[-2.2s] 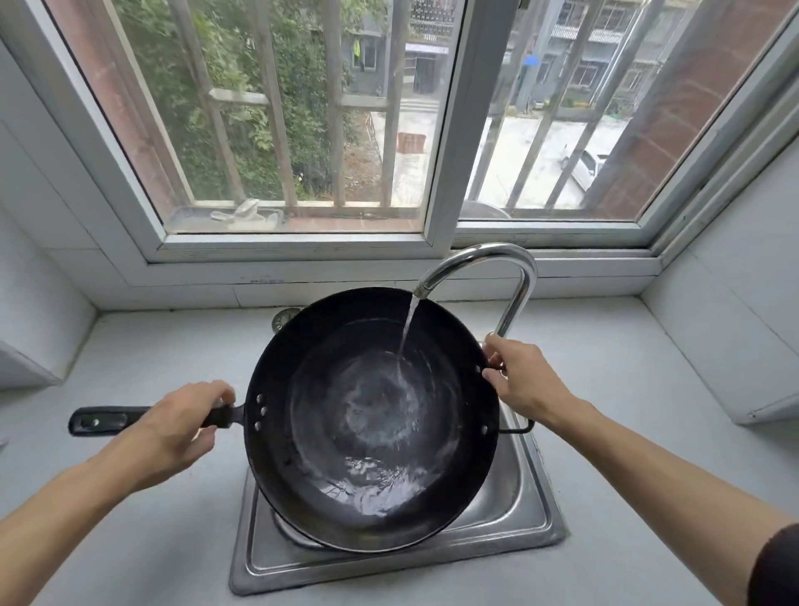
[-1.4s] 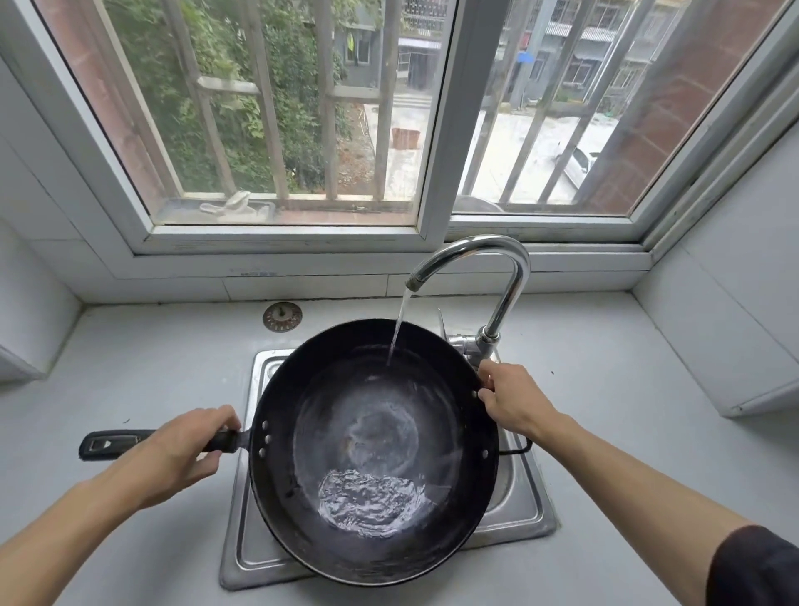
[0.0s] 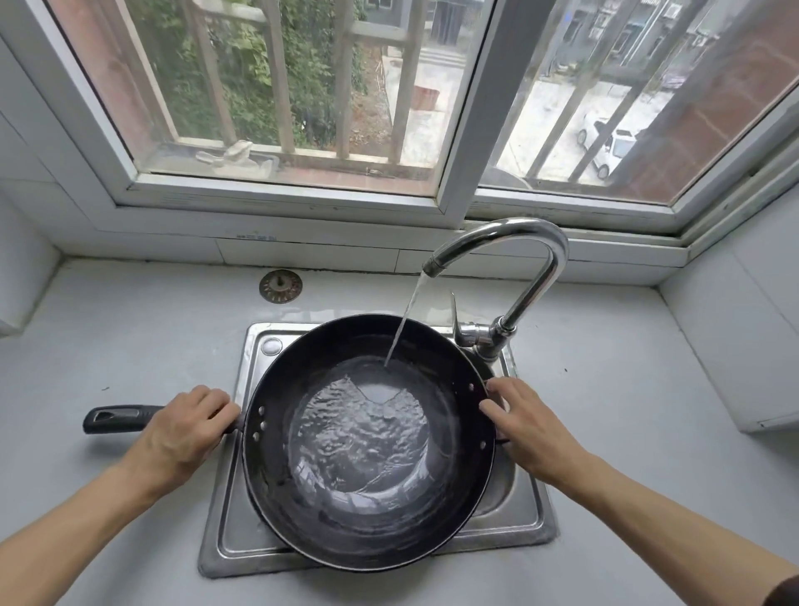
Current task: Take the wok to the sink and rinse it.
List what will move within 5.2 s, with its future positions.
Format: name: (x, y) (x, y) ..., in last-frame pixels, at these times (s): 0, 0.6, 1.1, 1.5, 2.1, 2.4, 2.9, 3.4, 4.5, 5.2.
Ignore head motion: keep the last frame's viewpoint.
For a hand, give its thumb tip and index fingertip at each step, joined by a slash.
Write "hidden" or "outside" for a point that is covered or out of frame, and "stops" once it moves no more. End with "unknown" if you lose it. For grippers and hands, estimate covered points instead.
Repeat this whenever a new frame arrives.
black wok with long handle: (368, 441) (366, 447) (380, 440) (371, 437) (367, 439) (363, 423) (368, 404) (371, 394) (385, 390) (412, 372)
left hand: (213, 419)/(224, 417) (196, 421)/(204, 409) (216, 450)/(216, 436) (209, 445)/(204, 437) (225, 433)/(204, 427) (221, 418)/(207, 406) (239, 399)/(222, 392) (241, 394)/(220, 386) (241, 410)/(244, 389) (275, 370)/(278, 349)
right hand: (519, 427)/(493, 409) (525, 412)/(506, 393) (533, 428)/(524, 409) (518, 429)/(530, 403) (508, 435)/(533, 415) (505, 424)/(526, 405) (513, 393)/(530, 379) (505, 390)/(535, 374) (511, 377)/(539, 376) (533, 380)/(560, 381)

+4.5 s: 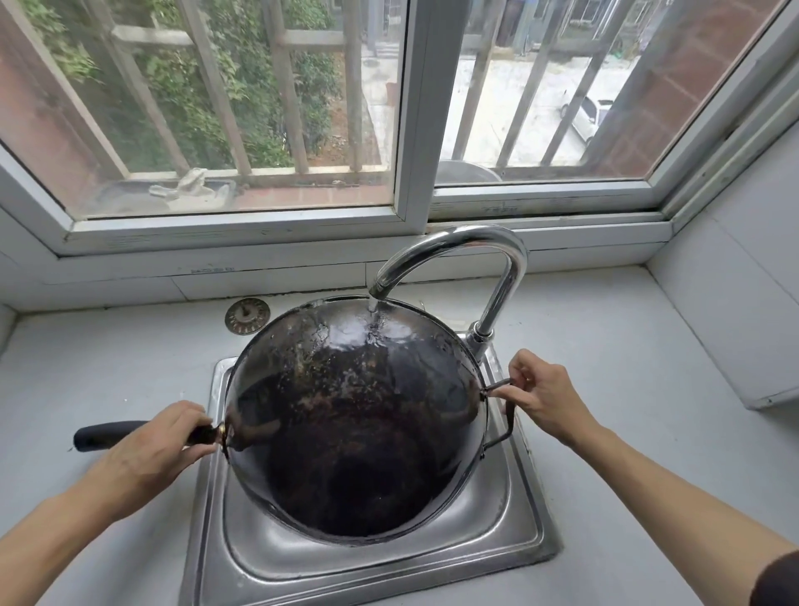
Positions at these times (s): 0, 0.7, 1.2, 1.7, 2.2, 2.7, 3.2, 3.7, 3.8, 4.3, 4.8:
black wok with long handle: (356, 420) (384, 395) (390, 392) (383, 391) (395, 390) (369, 396) (322, 408) (305, 405) (303, 404) (315, 429) (338, 490)
left hand: (206, 460)/(205, 438) (239, 411)/(240, 389) (254, 402)/(247, 385) (252, 394)/(238, 383) (261, 389)/(251, 372) (237, 407)/(224, 397) (184, 439)/(171, 429) (165, 462)/(155, 448) (163, 464)/(152, 450) (172, 485)/(165, 465) (178, 499)/(165, 479)
right hand: (490, 389)/(519, 383) (516, 387)/(544, 386) (520, 385)/(543, 372) (514, 390)/(534, 378) (525, 394)/(543, 381) (498, 383)/(519, 373) (457, 376)/(479, 363) (439, 358)/(463, 345) (438, 354)/(461, 339) (462, 388)/(482, 368) (500, 440)/(518, 430)

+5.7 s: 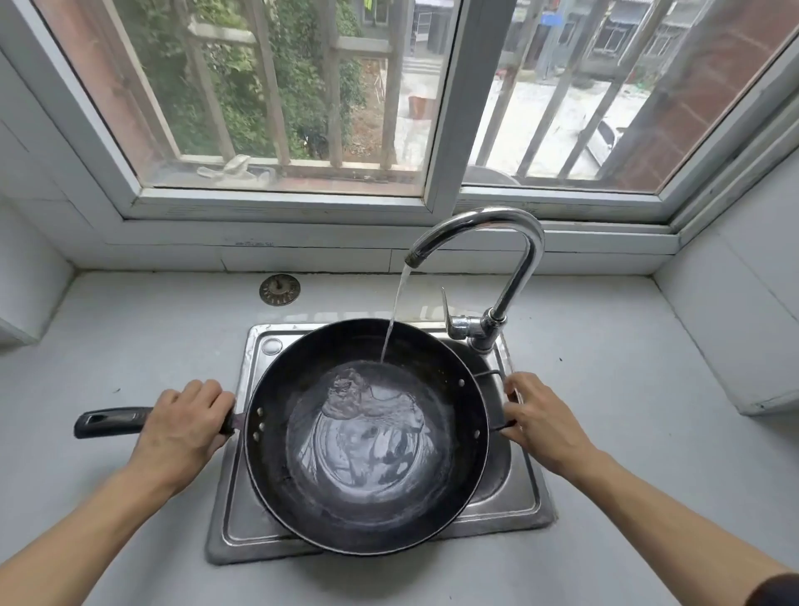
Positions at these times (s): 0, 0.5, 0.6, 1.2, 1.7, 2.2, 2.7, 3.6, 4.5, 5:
black wok with long handle: (366, 436) (364, 438) (363, 437) (370, 436) (373, 437) (373, 436) (366, 436) (363, 442) (386, 448) (381, 450)
left hand: (210, 459)/(214, 427) (227, 444)/(226, 423) (219, 432)/(228, 420) (214, 429)/(224, 422) (207, 447)/(227, 426) (212, 440)/(228, 421) (224, 435)/(232, 419) (181, 454)/(211, 434) (199, 433)/(215, 420) (186, 435)/(199, 423)
right hand: (507, 445)/(520, 435) (489, 406)/(495, 392) (487, 394)/(492, 385) (429, 342)/(436, 321) (430, 316)/(437, 305) (441, 332)/(449, 317) (490, 446)/(478, 364) (519, 430)/(492, 407) (543, 430)/(511, 429) (547, 416)/(520, 398)

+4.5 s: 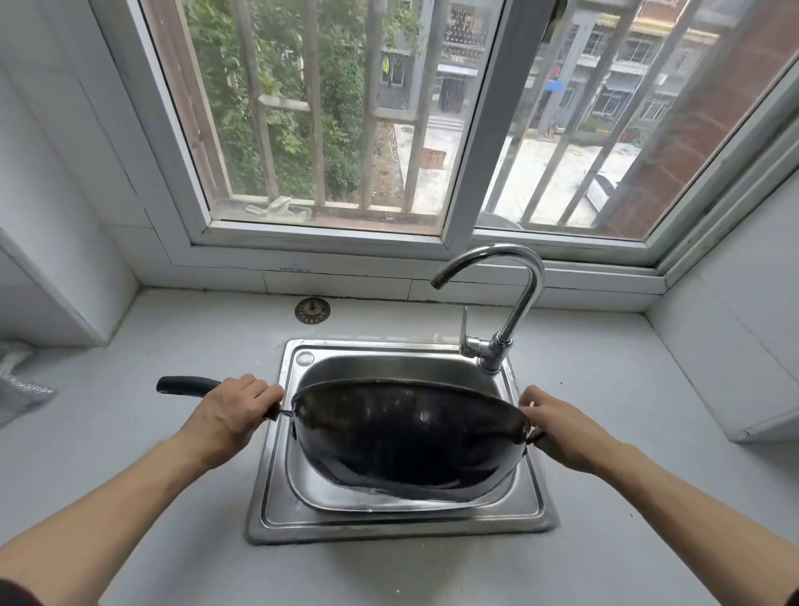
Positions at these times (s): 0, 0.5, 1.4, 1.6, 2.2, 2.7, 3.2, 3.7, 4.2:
black wok with long handle: (409, 441) (405, 443) (400, 441) (398, 440) (393, 435) (389, 438) (387, 469) (436, 541) outside
left hand: (252, 421)/(268, 409) (242, 422)/(255, 411) (229, 432)/(248, 412) (226, 429)/(244, 412) (229, 414)/(239, 400) (213, 420)/(232, 399) (234, 416)/(245, 410) (260, 468)/(275, 466) (404, 529)/(417, 529)
right hand: (545, 433)/(517, 432) (548, 421)/(525, 405) (535, 423)/(507, 401) (533, 426)/(506, 406) (542, 426)/(509, 402) (538, 426)/(507, 404) (538, 474)/(505, 405) (602, 565)/(573, 470) outside

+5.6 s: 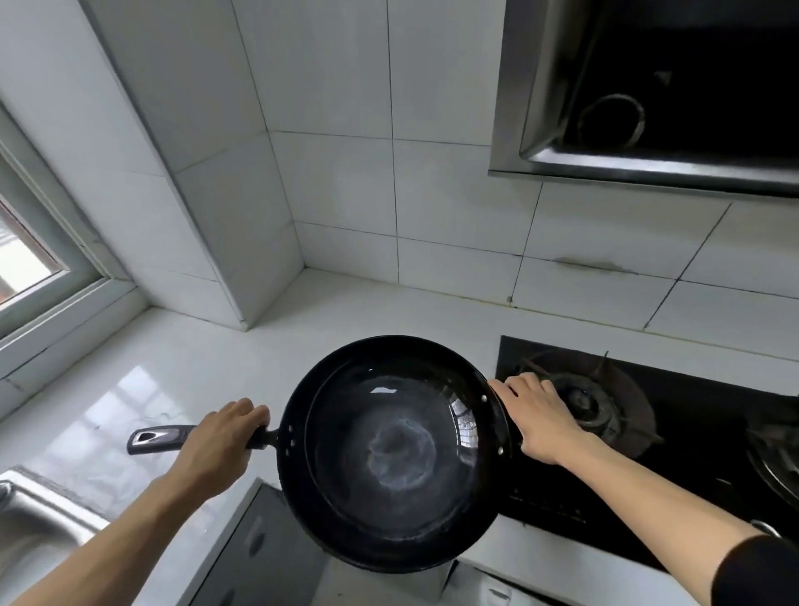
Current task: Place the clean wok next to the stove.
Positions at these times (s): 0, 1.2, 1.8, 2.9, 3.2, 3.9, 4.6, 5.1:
black wok with long handle: (395, 452) (401, 382) (403, 374) (390, 357) (383, 357) (381, 356) (422, 355) (422, 352)
left hand: (247, 444)/(258, 437) (299, 364)/(308, 361) (299, 378)/(314, 359) (375, 457)/(364, 449) (381, 466)/(367, 438) (364, 483)/(363, 451) (407, 478)/(405, 444) (405, 467)/(402, 435)
right hand: (519, 431)/(492, 372) (502, 388)/(487, 335) (502, 376)/(486, 326) (448, 407)/(465, 389) (425, 419)/(452, 403) (418, 429)/(432, 410) (459, 423)/(474, 412) (455, 420)/(471, 410)

